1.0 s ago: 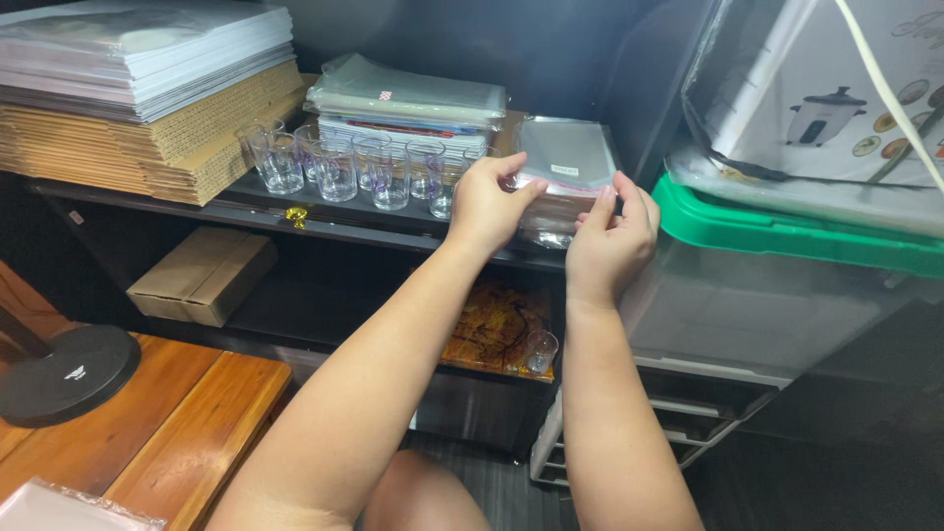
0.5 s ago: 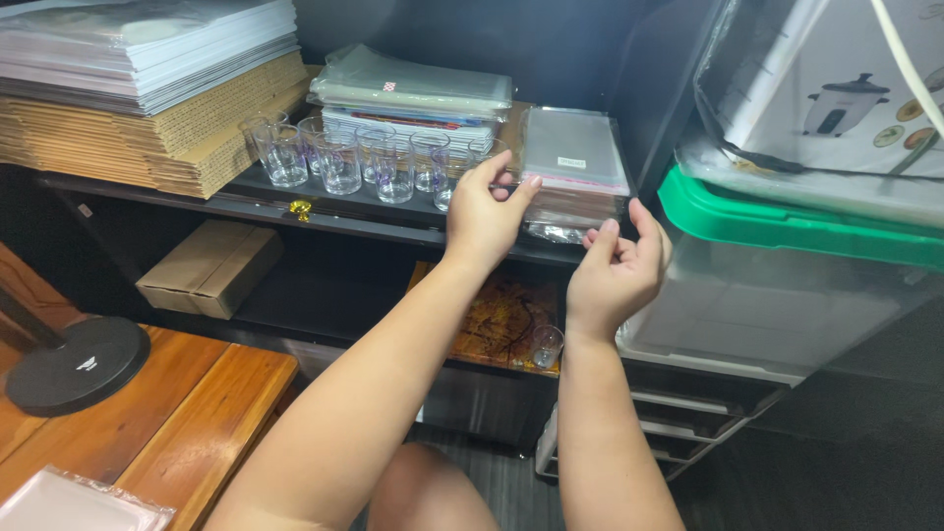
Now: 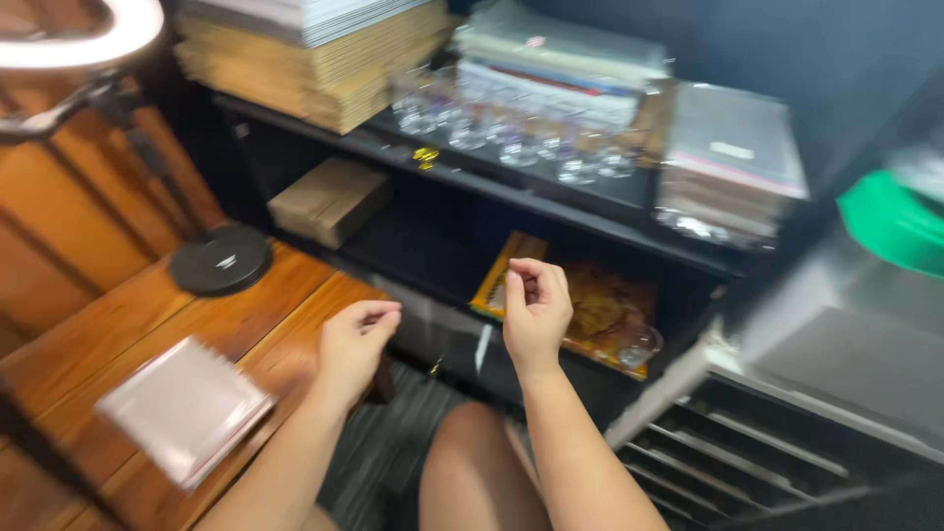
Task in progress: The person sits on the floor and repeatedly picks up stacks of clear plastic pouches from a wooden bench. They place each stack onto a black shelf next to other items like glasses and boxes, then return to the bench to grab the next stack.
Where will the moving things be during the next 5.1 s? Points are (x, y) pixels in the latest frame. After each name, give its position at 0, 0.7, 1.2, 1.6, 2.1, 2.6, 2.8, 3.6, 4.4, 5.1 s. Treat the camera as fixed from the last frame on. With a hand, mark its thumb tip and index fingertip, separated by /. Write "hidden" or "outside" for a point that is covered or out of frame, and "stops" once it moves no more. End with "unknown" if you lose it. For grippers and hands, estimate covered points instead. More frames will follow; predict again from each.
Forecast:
plain clear pouch pack: (184, 409) (184, 409) (181, 406) (178, 400) (173, 385) (252, 255) (326, 189) (750, 88) (760, 129) (766, 127)
left hand: (395, 315)/(396, 303) (160, 465)/(141, 455) (156, 467)/(151, 463) (152, 456)/(135, 457) (150, 444)/(119, 432) (234, 337)/(194, 294) (310, 265)/(274, 215) (686, 138)/(669, 94) (699, 180)/(674, 127) (711, 160)/(683, 126)
right hand: (517, 273)/(513, 263) (258, 414)/(257, 397) (249, 402)/(256, 395) (234, 411)/(247, 401) (235, 397)/(238, 384) (332, 297)/(332, 277) (413, 242)/(417, 222) (816, 162)/(829, 137) (789, 202)/(807, 176) (800, 189)/(820, 172)

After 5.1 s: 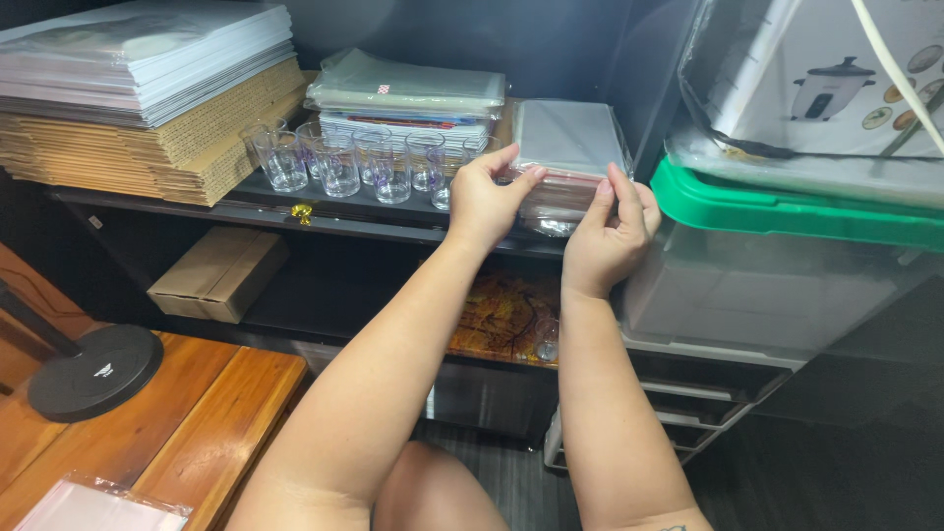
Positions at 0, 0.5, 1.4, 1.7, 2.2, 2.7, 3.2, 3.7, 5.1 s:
clear pouch pack with pink strip: (100, 509) (100, 509) (100, 509) outside (75, 530) outside outside outside (402, 137)
left hand: (542, 171)/(516, 146) (428, 263)/(409, 226) outside outside outside outside outside outside (371, 223)/(345, 173)
right hand: (606, 182)/(613, 168) (499, 240)/(493, 231) (140, 495)/(153, 482) (138, 519)/(151, 495) outside/(139, 506) outside/(117, 507) outside/(118, 495) outside/(101, 524) (440, 213)/(449, 176)

